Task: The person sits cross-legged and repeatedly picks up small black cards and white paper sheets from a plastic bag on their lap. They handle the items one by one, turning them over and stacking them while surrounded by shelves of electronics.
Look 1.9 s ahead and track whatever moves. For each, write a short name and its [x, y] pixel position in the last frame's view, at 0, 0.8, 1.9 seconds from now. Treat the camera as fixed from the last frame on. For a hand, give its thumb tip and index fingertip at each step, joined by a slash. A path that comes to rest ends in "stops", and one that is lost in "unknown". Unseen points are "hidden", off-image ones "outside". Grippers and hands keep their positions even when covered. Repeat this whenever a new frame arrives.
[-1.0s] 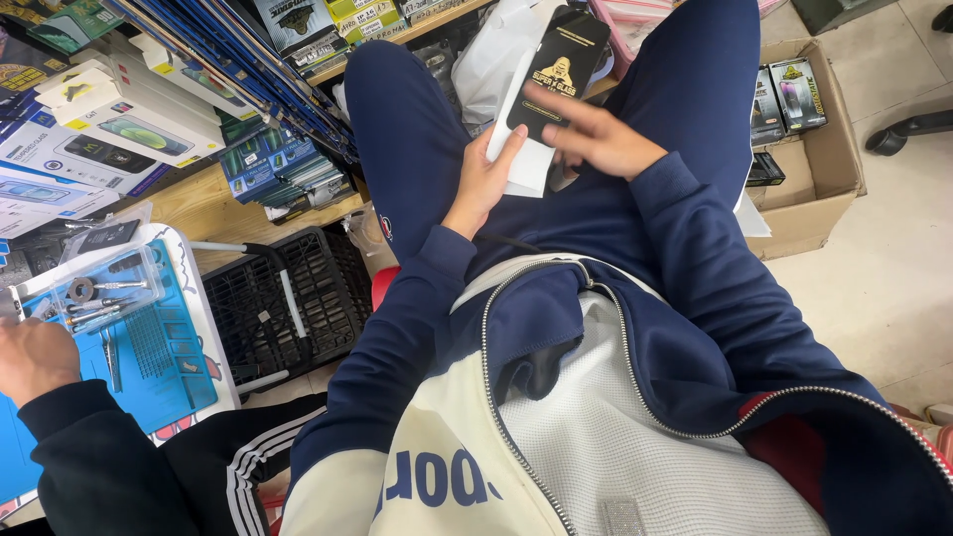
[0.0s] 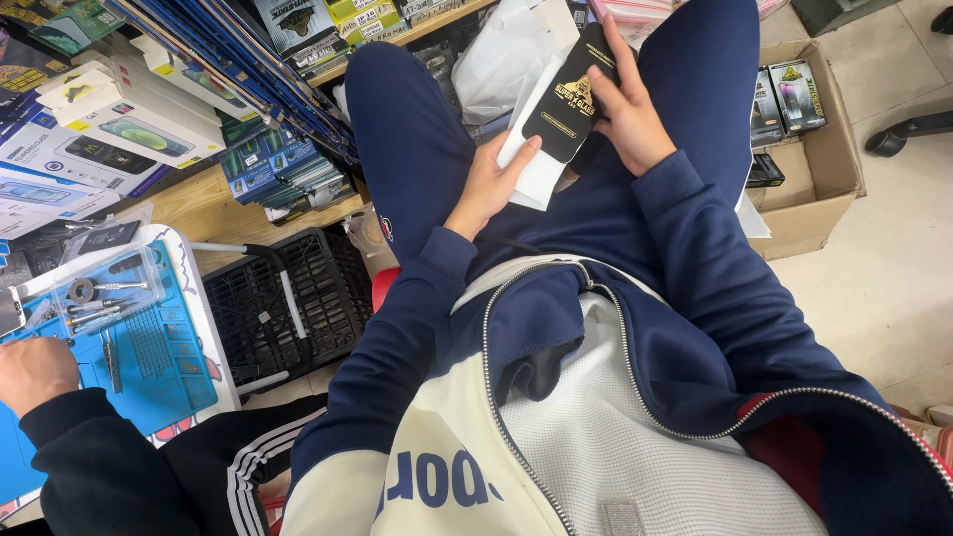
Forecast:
black card with gold logo: [572, 97] [564, 78] [559, 89]
right hand: [585, 74]/[598, 20] [550, 130]/[536, 88] [579, 85]/[594, 26]

